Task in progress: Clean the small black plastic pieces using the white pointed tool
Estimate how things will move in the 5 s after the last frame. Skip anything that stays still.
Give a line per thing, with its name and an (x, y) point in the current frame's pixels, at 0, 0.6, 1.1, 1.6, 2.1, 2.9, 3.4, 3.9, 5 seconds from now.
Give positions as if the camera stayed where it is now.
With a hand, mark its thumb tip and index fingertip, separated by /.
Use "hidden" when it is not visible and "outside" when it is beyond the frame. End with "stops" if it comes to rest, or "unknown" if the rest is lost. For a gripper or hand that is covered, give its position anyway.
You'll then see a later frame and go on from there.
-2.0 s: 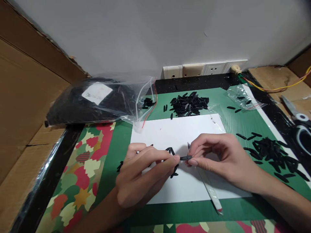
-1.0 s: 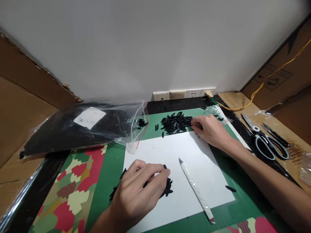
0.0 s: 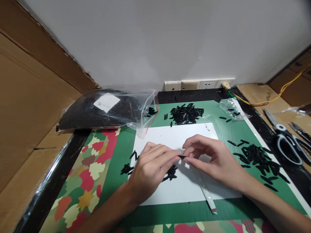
small black plastic piece: (182, 157) (183, 157) (183, 158) (182, 158) (181, 158) (184, 164) (183, 159) (182, 159) (184, 165)
left hand: (175, 156)/(182, 154) (175, 155)/(180, 160) (175, 157)/(179, 164) (173, 157)/(178, 164) (172, 156)/(178, 164) (178, 163)/(180, 164) (176, 158)/(177, 165) (173, 156)/(177, 164) (169, 162)/(174, 168)
right hand: (184, 160)/(183, 152) (183, 160)/(183, 158) (183, 159)/(183, 159) (181, 165)/(185, 162) (181, 159)/(179, 162) (185, 161)/(189, 173) (183, 155)/(185, 167) (181, 157)/(185, 167) (193, 121)/(193, 125)

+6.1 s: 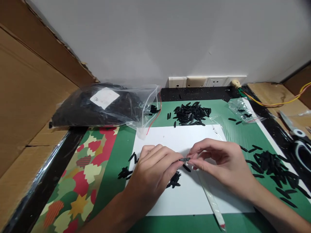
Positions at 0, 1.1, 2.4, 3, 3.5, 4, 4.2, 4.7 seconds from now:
white pointed tool: (208, 194) (208, 194) (208, 194) (213, 197) (217, 202) (254, 156) (276, 128) (225, 133)
left hand: (178, 160)/(184, 164) (176, 160)/(184, 165) (178, 161)/(184, 164) (177, 159)/(182, 162) (178, 160)/(181, 164) (178, 162)/(182, 170) (178, 167)/(181, 174) (180, 166)/(183, 168)
right hand: (189, 162)/(190, 158) (188, 163)/(191, 165) (194, 162)/(194, 165) (211, 180)/(210, 185) (216, 191)/(226, 194) unknown

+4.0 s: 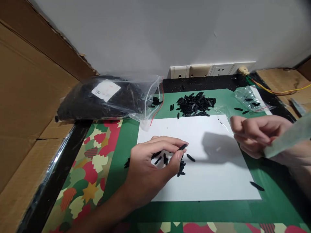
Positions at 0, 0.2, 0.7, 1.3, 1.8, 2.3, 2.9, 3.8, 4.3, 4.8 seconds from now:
white pointed tool: (262, 142) (291, 110) (231, 118) (229, 180) (222, 184) (222, 184) (197, 174) (232, 185) (224, 189) (216, 186)
small black plastic piece: (183, 147) (183, 151) (183, 149) (179, 147) (180, 149) (180, 149) (180, 150) (180, 151) (181, 154) (183, 152)
left hand: (181, 151)/(185, 158) (182, 155)/(185, 162) (183, 154)/(186, 156) (179, 151)/(184, 151) (176, 151)/(183, 153) (175, 151)/(183, 153) (178, 154)/(187, 158) (181, 152)/(184, 154) (179, 154)/(187, 156) (177, 156)/(186, 159)

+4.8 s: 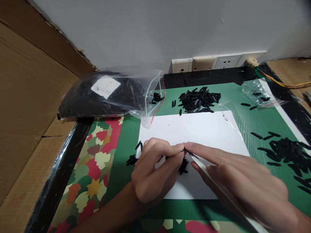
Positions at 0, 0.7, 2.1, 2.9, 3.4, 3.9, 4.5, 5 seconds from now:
white pointed tool: (221, 189) hidden (245, 185) hidden hidden (233, 187) (251, 183) (253, 185)
left hand: (178, 154)/(188, 158) (179, 144)/(185, 144) (189, 145)/(186, 152) (186, 146)/(190, 149) (188, 148)/(187, 152) (190, 152)/(190, 158) (184, 150)/(186, 154) (184, 153)/(186, 155)

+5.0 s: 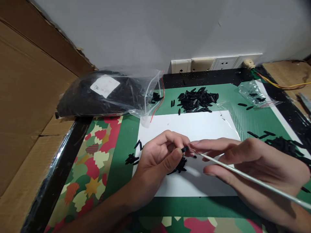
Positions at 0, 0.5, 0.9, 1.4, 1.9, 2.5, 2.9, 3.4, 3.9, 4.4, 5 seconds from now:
white pointed tool: (248, 179) (236, 188) (217, 179) (201, 172) (215, 179) (238, 189) (222, 182) (209, 176) (213, 173) (253, 179) (249, 182)
small black plastic piece: (184, 150) (187, 150) (188, 149) (187, 150) (185, 152) (187, 155) (187, 153) (187, 151) (191, 161) (186, 141) (186, 145)
left hand: (182, 150)/(184, 153) (184, 150)/(185, 153) (186, 146)/(185, 153) (189, 147)/(187, 152) (184, 154)/(184, 158) (185, 155)/(186, 159) (185, 154)/(185, 159) (187, 151)/(189, 158) (193, 162)/(191, 168) (184, 146)/(182, 148) (183, 147)/(180, 149)
right hand: (204, 166)/(224, 178) (205, 163)/(189, 160) unknown

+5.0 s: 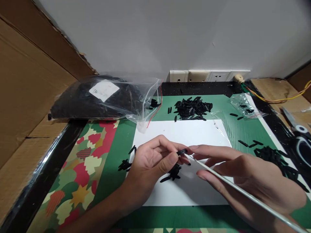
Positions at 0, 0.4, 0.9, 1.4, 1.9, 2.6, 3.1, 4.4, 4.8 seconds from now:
white pointed tool: (238, 189) (241, 189) (238, 190) (229, 193) (201, 177) (253, 189) (248, 190) (207, 185) (236, 184)
left hand: (179, 154)/(176, 156) (179, 157)/(176, 158) (185, 158)/(181, 161) (181, 154)/(180, 157) (187, 154)/(185, 162) (182, 155)/(179, 157) (184, 156)/(180, 157) (181, 160)/(187, 159) (179, 151)/(179, 156)
right hand: (201, 165)/(207, 179) (199, 171)/(214, 184) (200, 169)/(214, 185) (196, 167)/(187, 168) (215, 170)/(188, 163) (199, 165)/(212, 174) (198, 167)/(213, 179) (194, 165)/(195, 183) (199, 155)/(204, 166)

